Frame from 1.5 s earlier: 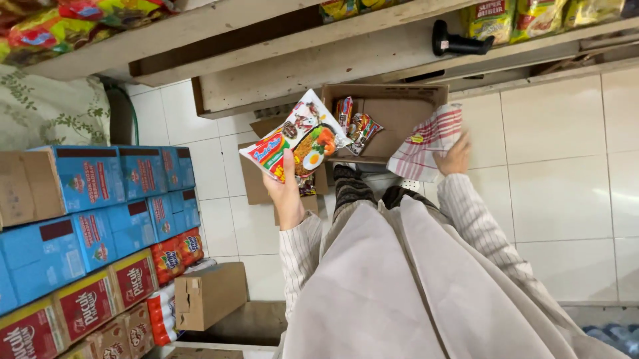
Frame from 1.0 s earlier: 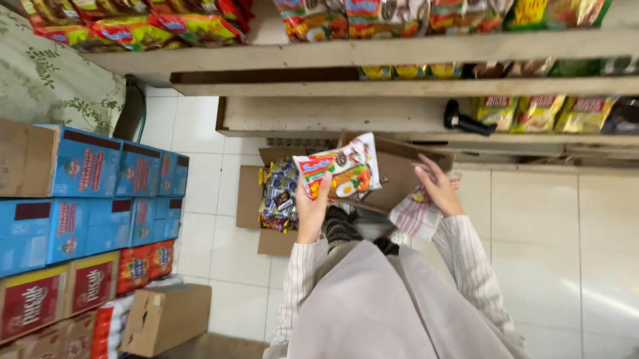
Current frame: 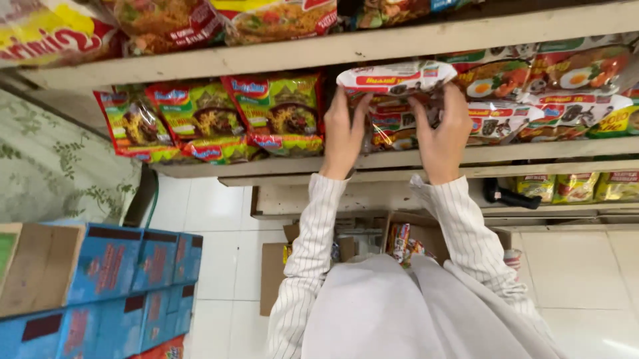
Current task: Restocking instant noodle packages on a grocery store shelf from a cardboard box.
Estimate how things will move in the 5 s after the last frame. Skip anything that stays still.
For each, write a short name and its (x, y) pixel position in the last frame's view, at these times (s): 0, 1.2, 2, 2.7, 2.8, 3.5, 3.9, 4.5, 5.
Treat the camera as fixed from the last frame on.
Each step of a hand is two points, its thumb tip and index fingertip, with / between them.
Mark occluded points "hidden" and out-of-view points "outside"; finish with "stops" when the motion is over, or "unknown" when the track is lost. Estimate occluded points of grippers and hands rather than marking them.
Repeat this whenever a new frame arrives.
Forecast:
white Indomie noodle packet: (396, 82) (386, 79) (394, 76) (404, 76) (406, 74) (409, 64) (408, 90) stops
white Indomie noodle packet: (417, 249) (417, 249) (417, 249) (417, 249) (417, 249) (417, 249) (417, 249) (417, 249) (429, 288)
left hand: (367, 98)/(357, 82) (377, 72)/(370, 57) (375, 70)/(358, 50) (395, 73)/(369, 56) (397, 73)/(369, 58) (409, 80)/(374, 48) (440, 113)/(417, 78) (473, 233)/(476, 223) (432, 274)/(438, 266)
right hand: (413, 102)/(434, 88) (400, 84)/(415, 53) (410, 95)/(417, 55) (444, 80)/(518, 35) (445, 77)/(520, 30) (475, 65)/(525, 36) (531, 109)/(566, 88) (512, 273)/(500, 266) (422, 295)/(420, 292)

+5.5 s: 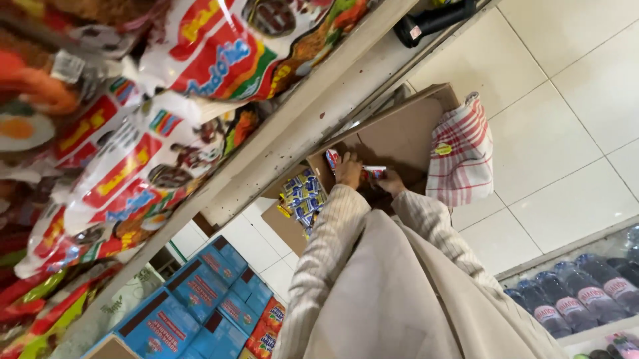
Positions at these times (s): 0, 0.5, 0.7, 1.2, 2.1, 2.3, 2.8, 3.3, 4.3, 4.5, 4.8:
red and white checked cloth: (460, 155) (460, 155) (460, 155) (460, 155) (431, 138) (440, 151) outside outside outside outside outside
white Indomie noodle packet: (372, 173) (361, 162) (371, 154) (386, 181) (335, 245) (317, 256) (294, 275) outside outside outside (257, 325)
left hand: (357, 169)/(359, 165) (336, 168)/(332, 162) (339, 174)/(343, 167) (362, 185)/(369, 168) (305, 278)/(307, 239) (283, 298)/(279, 253) (285, 324)/(292, 256) outside/(284, 344) outside/(220, 343) outside/(214, 337) (191, 358)/(219, 294)
right hand: (368, 182)/(372, 176) (377, 158)/(378, 141) (403, 150)/(395, 137) (423, 139)/(413, 144) (447, 137)/(455, 131) (457, 132)/(462, 121) outside/(354, 354) outside outside/(225, 331) (285, 296)/(286, 257) outside/(247, 328)

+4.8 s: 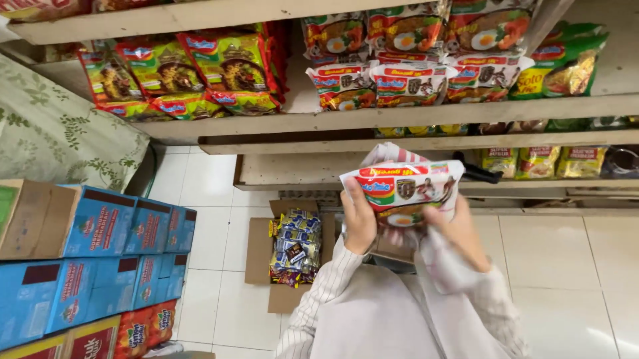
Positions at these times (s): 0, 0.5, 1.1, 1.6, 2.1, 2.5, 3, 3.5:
red and white checked cloth: (434, 239) (441, 166) (504, 201) (492, 165) (538, 184) (444, 183) (502, 218) (539, 219)
white Indomie noodle packet: (402, 193) (405, 172) (404, 158) (444, 204) (456, 192) (422, 147) (472, 198) (445, 176)
left hand: (348, 181)/(376, 172) (389, 174)/(410, 162) (370, 156)/(422, 127) (451, 219)/(467, 198) (438, 202)/(457, 180) (400, 158)/(461, 158) (452, 213)/(455, 189) (422, 180)/(424, 157)
right hand: (438, 199)/(423, 178) (439, 196)/(452, 178) (498, 236)/(508, 206) (480, 206)/(484, 167) (481, 190)/(477, 164) (412, 231)/(427, 203) (527, 196)/(522, 191) (561, 251)/(573, 225)

